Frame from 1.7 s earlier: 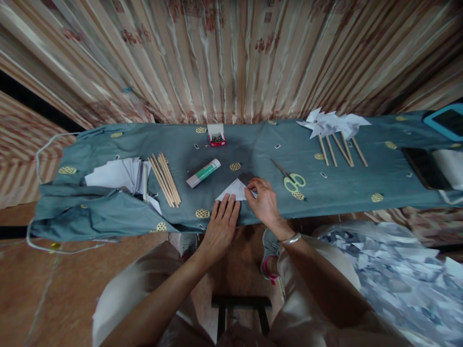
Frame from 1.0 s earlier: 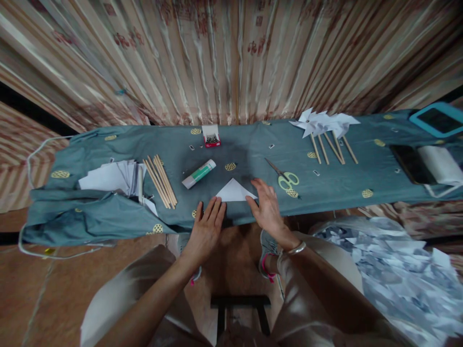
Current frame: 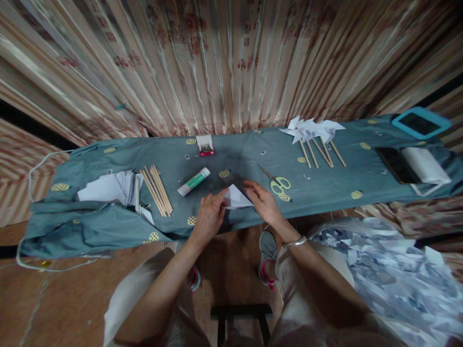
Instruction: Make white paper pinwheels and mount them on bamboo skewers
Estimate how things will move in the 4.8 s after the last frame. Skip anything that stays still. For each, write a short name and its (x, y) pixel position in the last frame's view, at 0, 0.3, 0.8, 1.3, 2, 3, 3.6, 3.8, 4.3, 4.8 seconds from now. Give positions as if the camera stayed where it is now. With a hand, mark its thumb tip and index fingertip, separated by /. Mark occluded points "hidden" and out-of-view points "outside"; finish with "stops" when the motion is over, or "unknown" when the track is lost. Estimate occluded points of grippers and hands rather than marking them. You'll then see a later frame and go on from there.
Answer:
left hand: (221, 206)/(228, 190) (222, 204)/(234, 200) (232, 211)/(237, 208) (226, 219)/(229, 215) (226, 217)/(232, 213) (233, 225)/(239, 207) (237, 225)/(238, 203) stops
right hand: (247, 190)/(242, 183) (242, 192)/(240, 186) (253, 195)/(244, 179) (246, 213)/(239, 208) (245, 219)/(233, 216) (242, 202)/(244, 206) (244, 203)/(243, 199) (244, 202)/(243, 199) (244, 201)/(243, 199) (240, 202)/(241, 191)

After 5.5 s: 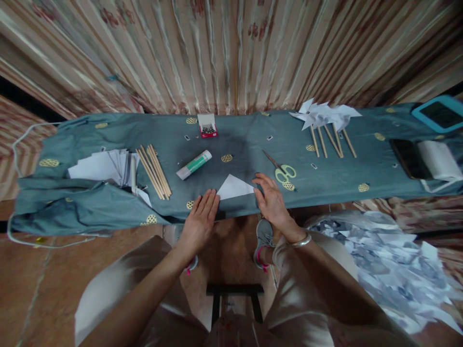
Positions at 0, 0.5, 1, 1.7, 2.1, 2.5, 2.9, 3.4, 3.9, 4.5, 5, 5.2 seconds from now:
white paper square: (234, 188) (233, 188) (243, 178) (242, 181) (232, 173) (220, 166) (203, 155) (209, 157) (213, 158) stops
green-handled scissors: (280, 170) (280, 170) (280, 170) (280, 170) (279, 168) (261, 171) (248, 186) (239, 195) stops
left hand: (213, 218)/(219, 197) (215, 207)/(211, 187) (232, 180)/(231, 186) (238, 184)/(233, 190) (225, 176)/(222, 183) (210, 169)/(211, 177) (196, 162)/(197, 166) (200, 161)/(202, 165) (205, 162)/(206, 165) stops
right hand: (256, 188)/(250, 182) (243, 194)/(242, 182) (259, 186)/(254, 184) (273, 180)/(266, 171) (283, 177)/(282, 168) (261, 174)/(262, 170) (246, 189)/(238, 187) (237, 205)/(227, 199) (239, 205)/(229, 200) (238, 205)/(229, 199) stops

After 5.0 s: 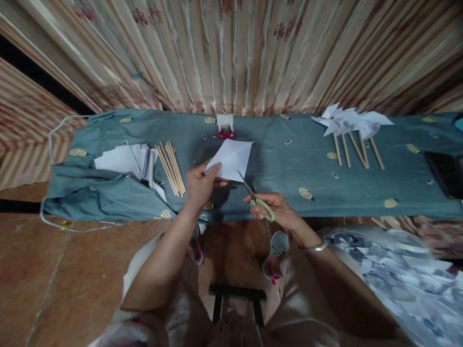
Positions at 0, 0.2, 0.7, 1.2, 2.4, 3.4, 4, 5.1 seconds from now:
white paper square: (232, 160) (232, 160) (234, 161) (237, 163) (239, 164) (239, 164) (231, 158) (259, 174)
green-handled scissors: (255, 199) (254, 199) (255, 198) (255, 197) (256, 197) (256, 197) (264, 203) (289, 173)
left hand: (224, 163)/(223, 166) (224, 163)/(223, 166) (226, 166)/(227, 169) (227, 168)/(228, 172) (232, 170)/(231, 173) (233, 169)/(231, 173) (225, 164)/(223, 168) (263, 188)/(259, 180)
right hand: (252, 210)/(244, 203) (251, 211)/(244, 203) (251, 210)/(244, 202) (251, 209)/(245, 202) (252, 209)/(247, 203) (251, 208)/(247, 204) (261, 212)/(254, 209) (272, 178)/(279, 172)

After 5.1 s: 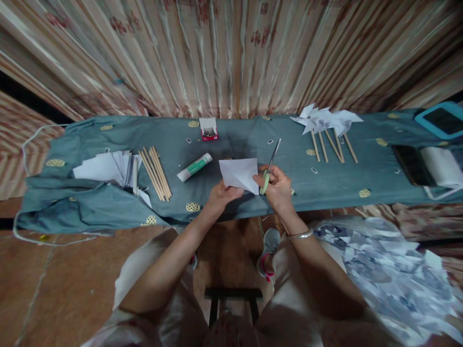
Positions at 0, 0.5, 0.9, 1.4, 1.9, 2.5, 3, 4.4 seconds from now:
white paper square: (240, 174) (234, 171) (216, 162) (217, 160) (218, 160) (217, 160) (220, 164) (224, 166)
green-handled scissors: (268, 172) (263, 172) (249, 191) (242, 202) stops
left hand: (243, 187)/(242, 180) (238, 184)/(236, 183) (222, 170)/(219, 168) (222, 169)/(217, 166) (222, 169)/(218, 167) (222, 169)/(218, 167) (225, 176)/(220, 169) (229, 178)/(225, 175)
right hand: (253, 177)/(260, 172) (248, 176)/(255, 174) (241, 195)/(240, 195) (234, 216)/(236, 212) (234, 217)/(237, 211) (234, 217)/(236, 209) (235, 216)/(238, 210) (234, 213)/(239, 210)

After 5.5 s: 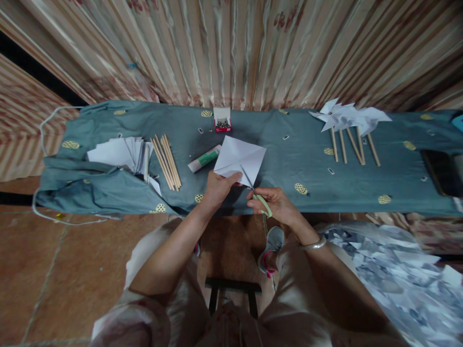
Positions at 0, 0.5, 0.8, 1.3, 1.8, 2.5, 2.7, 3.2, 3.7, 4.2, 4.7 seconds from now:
white paper square: (240, 161) (240, 160) (241, 160) (231, 151) (250, 165) (264, 168) (271, 162) (249, 164) (225, 150) (231, 153) (232, 153)
green-handled scissors: (255, 194) (256, 194) (256, 194) (257, 197) (294, 164) (294, 158) (302, 154) (279, 162) (258, 192) (255, 197) (253, 196)
left hand: (244, 173)/(239, 172) (245, 174)/(239, 171) (244, 174)/(239, 174) (235, 165)/(232, 162) (246, 175)/(244, 174) (251, 182)/(246, 189) (251, 179)/(250, 184) (246, 165)/(248, 161) (218, 151)/(224, 147) (223, 150)/(229, 148) (224, 152)/(231, 150)
right hand: (246, 207)/(250, 205) (246, 207)/(250, 205) (247, 206)/(251, 205) (249, 210)/(251, 207) (274, 169)/(275, 163) (273, 158)/(281, 159) (283, 155)/(289, 156) (263, 160)/(266, 162) (250, 199)/(247, 200) (247, 204)/(246, 206) (245, 203)/(246, 207)

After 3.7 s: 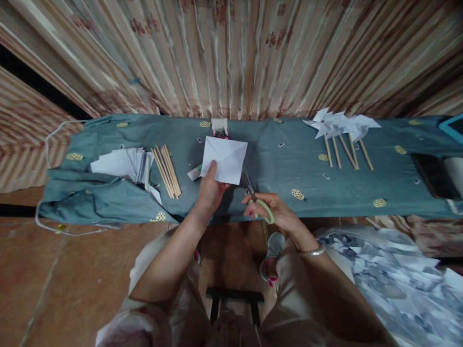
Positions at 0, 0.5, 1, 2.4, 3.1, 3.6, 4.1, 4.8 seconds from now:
white paper square: (224, 159) (229, 162) (230, 162) (233, 165) (235, 167) (237, 167) (235, 166) (246, 177)
green-handled scissors: (255, 200) (252, 204) (251, 203) (251, 202) (252, 202) (252, 201) (252, 202) (292, 175)
left hand: (217, 160)/(223, 156) (222, 159)/(228, 157) (222, 161)/(229, 158) (225, 164)/(231, 160) (228, 168)/(235, 162) (230, 167)/(234, 163) (228, 168)/(233, 161) (241, 174)/(241, 171)
right hand: (248, 207)/(245, 207) (245, 211)/(244, 213) (243, 210)/(245, 214) (242, 213)/(246, 212) (242, 213)/(246, 209) (242, 212)/(247, 210) (242, 212)/(246, 211) (278, 179)/(277, 176)

